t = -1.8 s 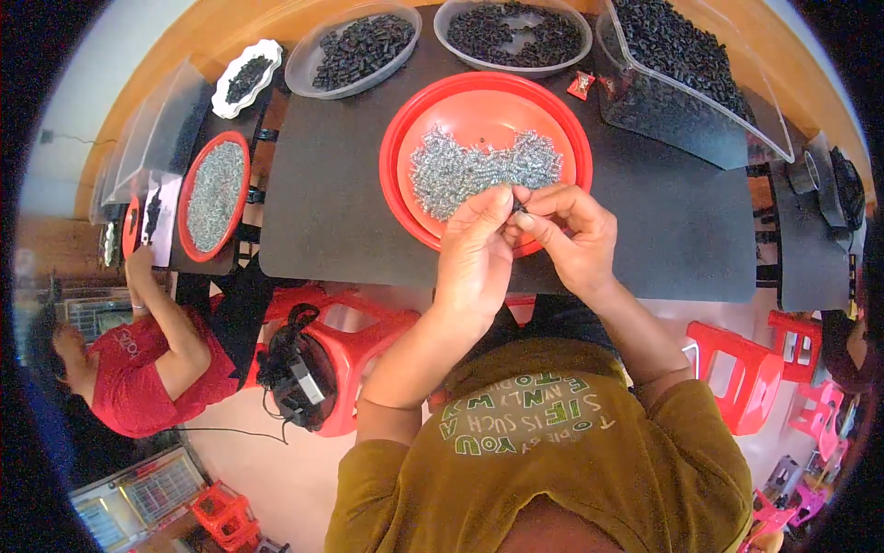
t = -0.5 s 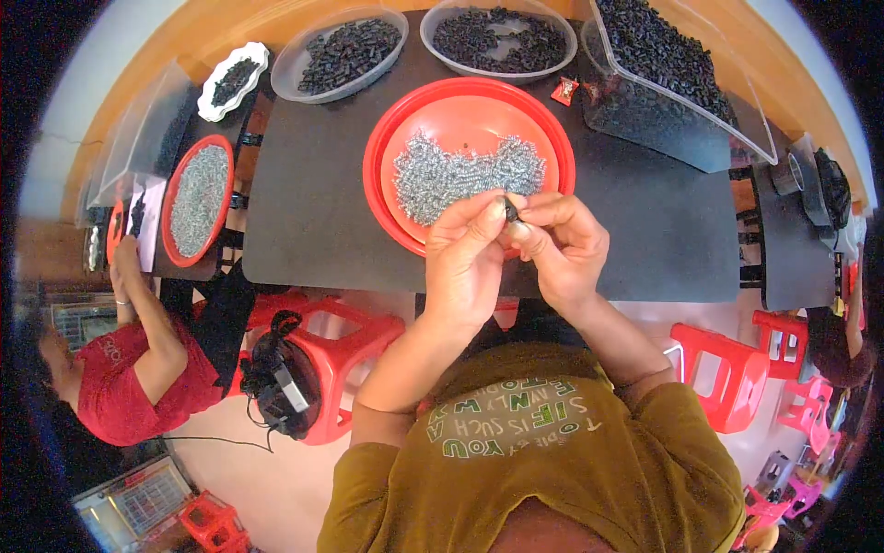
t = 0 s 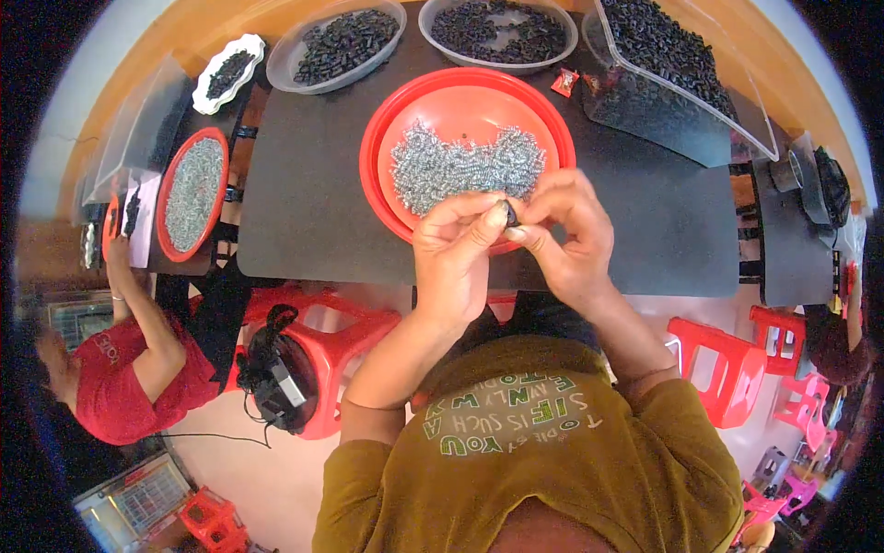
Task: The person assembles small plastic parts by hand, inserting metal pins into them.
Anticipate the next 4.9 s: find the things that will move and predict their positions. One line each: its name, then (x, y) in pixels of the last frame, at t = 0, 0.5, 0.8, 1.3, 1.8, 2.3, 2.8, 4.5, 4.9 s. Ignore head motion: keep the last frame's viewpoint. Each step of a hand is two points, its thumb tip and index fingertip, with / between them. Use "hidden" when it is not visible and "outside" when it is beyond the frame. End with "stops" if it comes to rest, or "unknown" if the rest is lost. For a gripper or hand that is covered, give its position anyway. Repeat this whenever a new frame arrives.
small black plastic sleeve: hidden hidden hidden hidden hidden (434, 116) (408, 143) (466, 155) hidden
left hand: (498, 218)/(495, 202) (482, 214)/(485, 198) (362, 97)/(358, 80) (380, 79)/(378, 64) (416, 152)/(420, 138) (442, 130)/(440, 113) (402, 153)/(405, 134) (460, 167)/(468, 158) (461, 150)/(468, 154)
right hand: (515, 230)/(527, 210) (499, 227)/(493, 185) (536, 225)/(527, 196) (520, 67)/(519, 64) (516, 41)/(518, 40) (447, 113)/(440, 115) (466, 137)/(463, 131) (491, 152)/(479, 148) (493, 165)/(491, 142)

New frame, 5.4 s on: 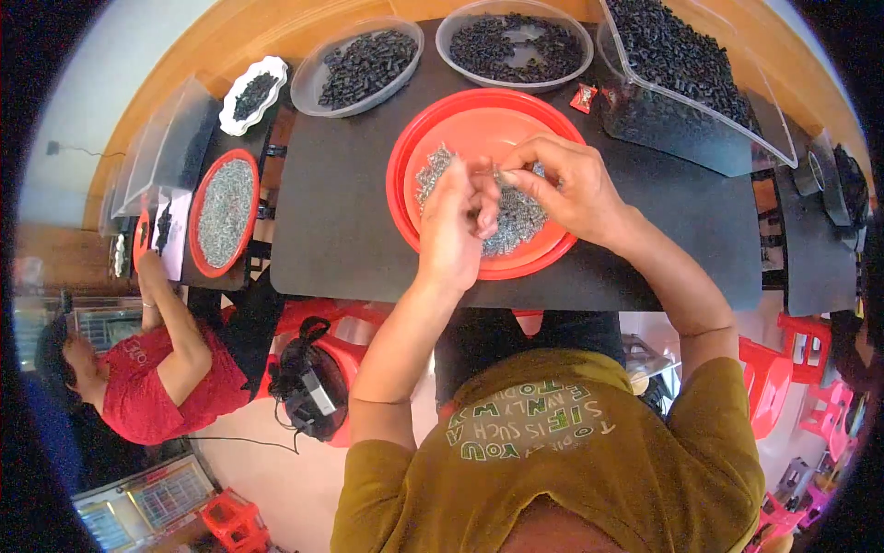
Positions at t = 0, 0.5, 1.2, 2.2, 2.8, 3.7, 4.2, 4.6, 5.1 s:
small black plastic sleeve: hidden hidden hidden (430, 196) (459, 183) (488, 179) (496, 181) (498, 192) (498, 201)
small black plastic cap: hidden hidden hidden hidden (500, 54) (502, 184) (505, 189) (505, 203) (502, 210)
left hand: (452, 165)/(488, 166) (482, 189)/(482, 146) (457, 176)/(485, 157) (412, 197)/(425, 182) (448, 190)/(457, 170) (473, 182)/(482, 169) (478, 183)/(491, 168) (475, 188)/(487, 175) (483, 200)/(486, 183)
right hand: (514, 186)/(515, 173) (504, 216)/(506, 203) (503, 207)/(504, 192) (514, 69)/(518, 63) (508, 56)/(498, 50) (514, 187)/(506, 178) (516, 189)/(511, 186) (517, 208)/(517, 195) (511, 211)/(511, 203)

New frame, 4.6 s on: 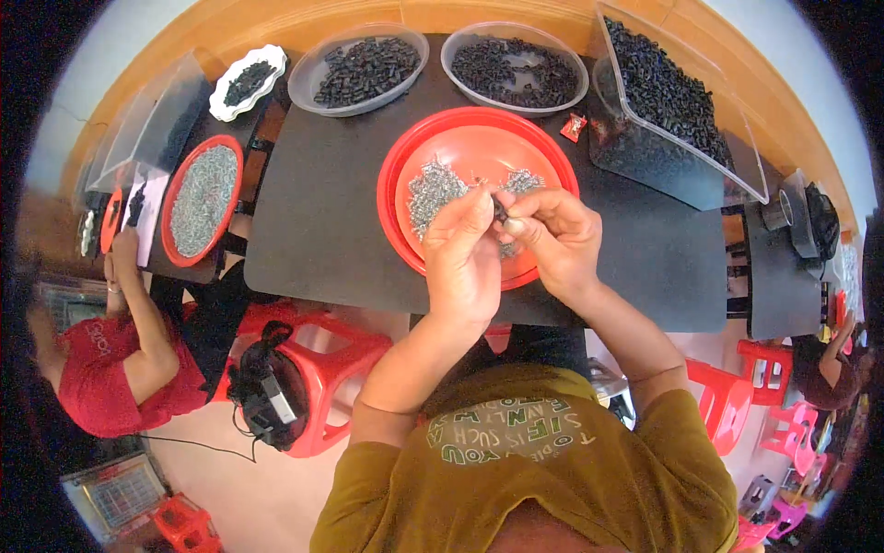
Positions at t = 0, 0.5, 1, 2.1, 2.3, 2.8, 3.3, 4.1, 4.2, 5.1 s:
left hand: (476, 200)/(489, 189) (483, 212)/(487, 197) (473, 197)/(476, 182) (477, 204)/(485, 197) (472, 199)/(479, 189) (494, 213)/(494, 190) (498, 215)/(500, 203) (482, 207)/(485, 195) (480, 205)/(482, 192) (413, 129)/(414, 114)
right hand: (513, 223)/(514, 211) (506, 226)/(506, 218) (495, 207)/(498, 201) (498, 228)/(484, 187) (503, 215)/(497, 185) (520, 198)/(516, 194) (516, 206)/(510, 216) (498, 199)/(484, 202) (493, 196)/(478, 197) (522, 80)/(524, 76)

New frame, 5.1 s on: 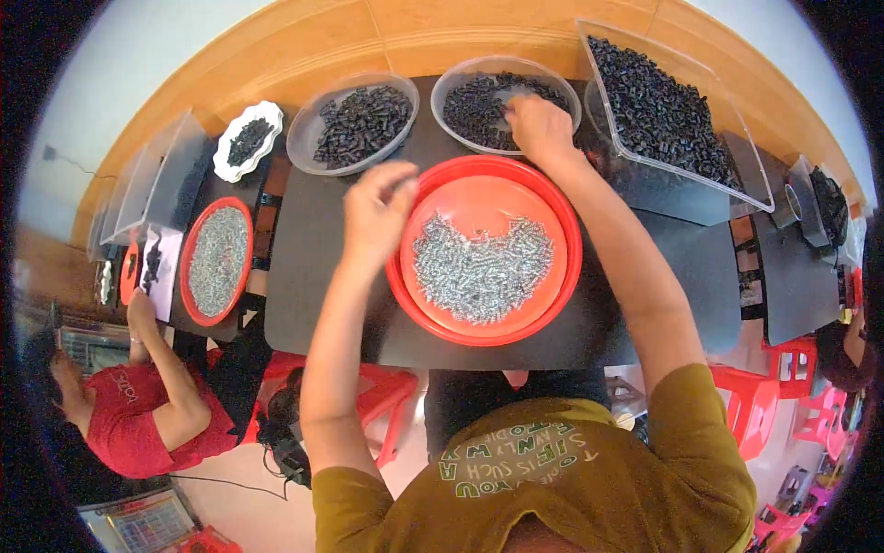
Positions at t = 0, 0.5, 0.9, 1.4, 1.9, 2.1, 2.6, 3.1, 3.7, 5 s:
small black plastic sleeve: hidden hidden hidden hidden hidden (503, 122) (457, 233) (469, 248) (468, 257) (466, 248)
left hand: (411, 187)/(411, 172) (470, 258)/(467, 236) (491, 221)/(491, 210) (521, 109)/(524, 108) (522, 97)/(521, 92) (496, 123)/(502, 118) (447, 237)/(462, 223) (456, 250)/(467, 242) (462, 266)/(471, 244) (452, 254)/(455, 239)
right hand: (515, 119)/(516, 114) (497, 145)/(502, 142) (533, 232)/(545, 234) (543, 343)/(546, 328) (559, 274)/(557, 267) (522, 233)/(518, 226) (484, 223)/(483, 217) (496, 248)/(495, 242) (502, 245)/(508, 235) (504, 240)/(496, 224)

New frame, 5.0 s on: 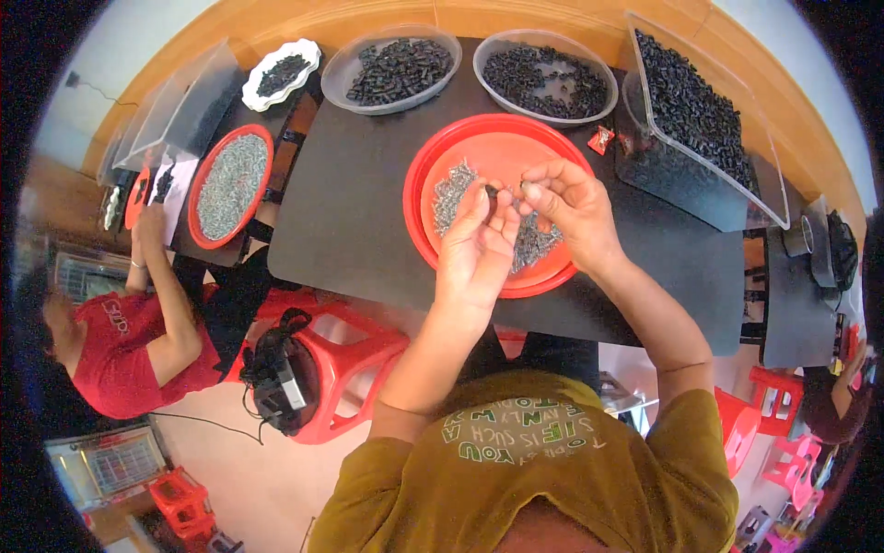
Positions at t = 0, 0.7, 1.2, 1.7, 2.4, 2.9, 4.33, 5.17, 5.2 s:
small black plastic sleeve: (490, 194) (498, 189) (521, 195) (530, 203) (519, 202) (464, 155) hidden hidden hidden
small black plastic cap: (525, 187) (527, 197) (534, 206) (537, 210) hidden hidden hidden hidden hidden
left hand: (475, 196)/(480, 183) (480, 191)/(489, 181) (506, 198)/(521, 188) (513, 206)/(524, 194) (507, 200)/(505, 187) (452, 151)/(454, 145) (446, 136)/(464, 131) (456, 185)/(454, 171) (462, 184)/(461, 169)
right hand: (531, 189)/(524, 175) (537, 204)/(531, 190) (543, 210)/(538, 199) (545, 212)/(543, 206) (531, 202)/(528, 184) (522, 210)/(515, 180) (474, 139)/(473, 126) (520, 183)/(522, 178) (519, 184)/(520, 181)

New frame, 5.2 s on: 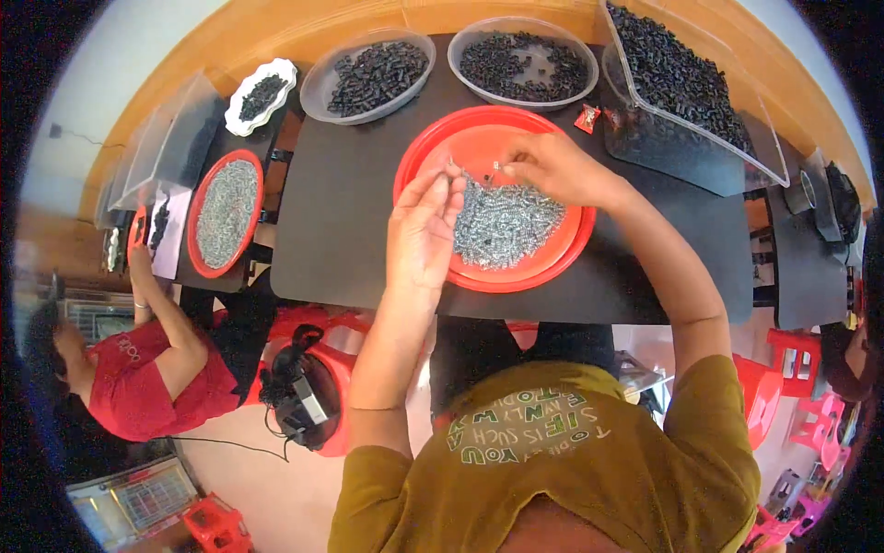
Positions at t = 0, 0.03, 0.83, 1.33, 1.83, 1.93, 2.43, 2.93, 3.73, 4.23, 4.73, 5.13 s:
small black plastic sleeve: (450, 173) (452, 172) (463, 171) (469, 170) (486, 179) (491, 179) (469, 189) (471, 189) (506, 188) (543, 196) (546, 204) (540, 212)
small silver metal pin: (497, 166) (496, 168) (510, 162) (498, 170) (496, 185) hidden hidden hidden hidden hidden hidden hidden
left hand: (442, 185)/(438, 171) (448, 183)/(445, 168) (478, 151)/(484, 180) (454, 157)/(471, 145) (478, 177)/(487, 156) (482, 179)/(490, 155) (459, 191)/(466, 171) (456, 193)/(466, 177) (493, 189)/(496, 178) (527, 193)/(539, 185) (530, 196)/(545, 190) (526, 205)/(529, 198)
right hand: (507, 174)/(510, 168) (506, 175)/(507, 172) (526, 171)/(531, 160) (515, 181)/(518, 171) (506, 194)/(514, 183) (504, 193)/(515, 181) (522, 81)/(526, 78) (516, 64)/(523, 64) (556, 201)/(539, 191) (556, 212)/(552, 197) (558, 216)/(559, 205) (548, 216)/(548, 206)

